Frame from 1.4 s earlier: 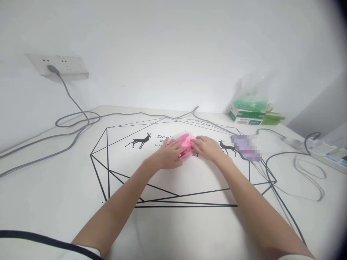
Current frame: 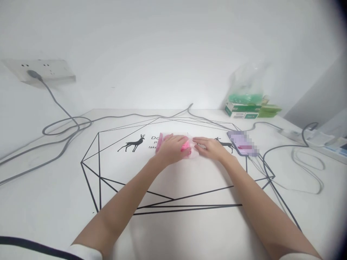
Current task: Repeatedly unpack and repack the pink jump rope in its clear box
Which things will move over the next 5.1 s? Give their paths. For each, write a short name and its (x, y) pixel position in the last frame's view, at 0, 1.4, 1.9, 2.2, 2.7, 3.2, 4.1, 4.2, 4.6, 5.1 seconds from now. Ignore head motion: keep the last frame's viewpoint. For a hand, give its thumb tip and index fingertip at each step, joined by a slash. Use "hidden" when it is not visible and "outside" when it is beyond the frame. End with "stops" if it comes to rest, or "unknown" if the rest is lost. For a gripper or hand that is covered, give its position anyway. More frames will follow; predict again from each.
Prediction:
left hand: (189, 148)/(189, 141) (190, 152)/(192, 147) (190, 152)/(193, 148) (189, 152)/(191, 147) (188, 150)/(190, 141) (181, 148)/(183, 139) (181, 149)/(185, 140) (181, 149)/(184, 140) (182, 149)/(184, 142) (189, 155)/(189, 141)
right hand: (197, 146)/(192, 141) (193, 146)/(188, 138) (192, 152)/(188, 141) (193, 152)/(190, 141) (192, 142)/(193, 126) (187, 149)/(184, 134) (193, 146)/(190, 149) (194, 147)/(193, 151) (191, 158)/(188, 150) (190, 158)/(186, 143)

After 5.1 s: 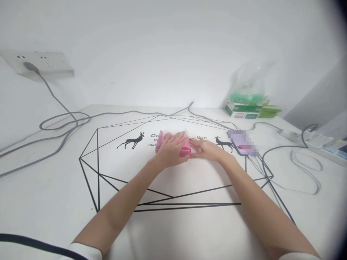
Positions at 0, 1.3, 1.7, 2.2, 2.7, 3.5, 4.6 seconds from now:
left hand: (189, 154)/(189, 139) (188, 155)/(186, 140) (187, 155)/(186, 139) (188, 154)/(187, 137) (190, 155)/(191, 140) (187, 163)/(189, 166) (205, 172)/(198, 157)

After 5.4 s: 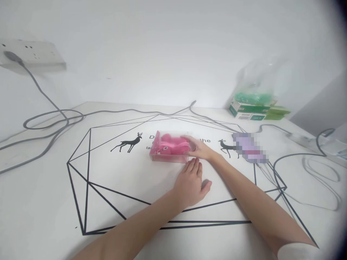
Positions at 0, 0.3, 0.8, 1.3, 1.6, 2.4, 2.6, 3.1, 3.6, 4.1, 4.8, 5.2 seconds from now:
pink jump rope: (172, 146) (172, 146) (172, 146) (176, 147) (177, 147) (182, 146) (187, 146) (186, 146) (190, 148) (190, 147) (204, 152) (217, 152)
right hand: (184, 153)/(180, 137) (184, 156)/(179, 137) (184, 155)/(179, 139) (189, 154)/(184, 140) (185, 155)/(179, 139) (188, 154)/(183, 148) (193, 155)/(189, 148) (189, 156)/(184, 147) (194, 156)/(190, 147) (195, 155)/(193, 149) (207, 158)/(207, 153) (217, 157)/(217, 150)

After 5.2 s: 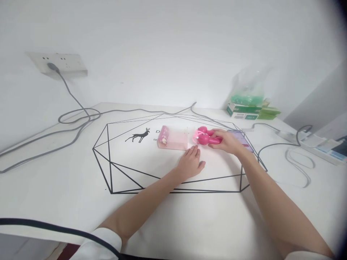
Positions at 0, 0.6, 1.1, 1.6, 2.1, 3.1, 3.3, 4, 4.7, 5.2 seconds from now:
pink jump rope: (207, 136) (205, 128) (189, 123) (182, 125) (181, 127) (181, 135) (182, 135) stops
left hand: (204, 162)/(199, 150) (201, 163)/(203, 155) (188, 127)/(175, 114) (181, 124)/(173, 114) (176, 125)/(175, 113) (177, 131)/(180, 115) (180, 125)/(178, 113) (178, 128)/(177, 115) (179, 129)/(177, 113) unknown
right hand: (210, 145)/(210, 140) (207, 138)/(210, 133) (192, 135)/(193, 128) (185, 134)/(185, 124) (186, 128)/(185, 128) (183, 147)/(178, 144) (181, 144)/(179, 140) (183, 144)/(178, 141) (182, 145)/(178, 143) (182, 144)/(177, 140)

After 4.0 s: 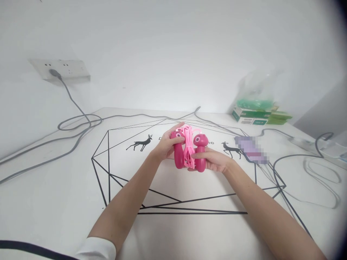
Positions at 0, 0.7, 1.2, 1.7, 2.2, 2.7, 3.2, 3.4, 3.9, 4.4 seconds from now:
clear plastic box with pink end: (171, 155) (171, 155) (171, 155) (171, 155) (171, 155) (171, 155) (171, 155) (171, 155) (171, 155) (185, 145)
pink jump rope: (189, 147) (190, 148) (192, 147) (193, 146) (194, 147) (194, 139) (193, 142) (196, 142) (207, 139) (211, 142)
right hand: (191, 157)/(184, 153) (191, 159)/(184, 155) (189, 157)/(184, 151) (191, 157)/(188, 154) (197, 161)/(197, 158) unknown

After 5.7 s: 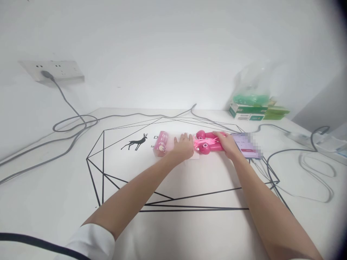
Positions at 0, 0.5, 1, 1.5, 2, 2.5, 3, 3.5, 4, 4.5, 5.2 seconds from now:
pink jump rope: (209, 142) (214, 140) (207, 140) (198, 145) (196, 145) (194, 144) (192, 144) (188, 144) (187, 146) (183, 145) (179, 145)
left hand: (190, 150)/(193, 136) (189, 143)/(191, 133) (185, 143)/(190, 140) (186, 147)/(188, 137) (187, 146)/(189, 136) (186, 146)/(189, 137) (184, 146)/(188, 135) (186, 147)/(189, 138) (189, 149)/(189, 139) (187, 149)/(187, 132) (178, 147)/(179, 139)
right hand: (214, 132)/(213, 134) (221, 130)/(219, 130) (212, 131)/(210, 132) (203, 134)/(204, 137) (200, 135)/(199, 138) (200, 133)/(200, 138) (196, 133)/(194, 140) (197, 134)/(193, 134) (197, 135)/(195, 133) (191, 136)/(192, 132) (189, 139)/(193, 134)

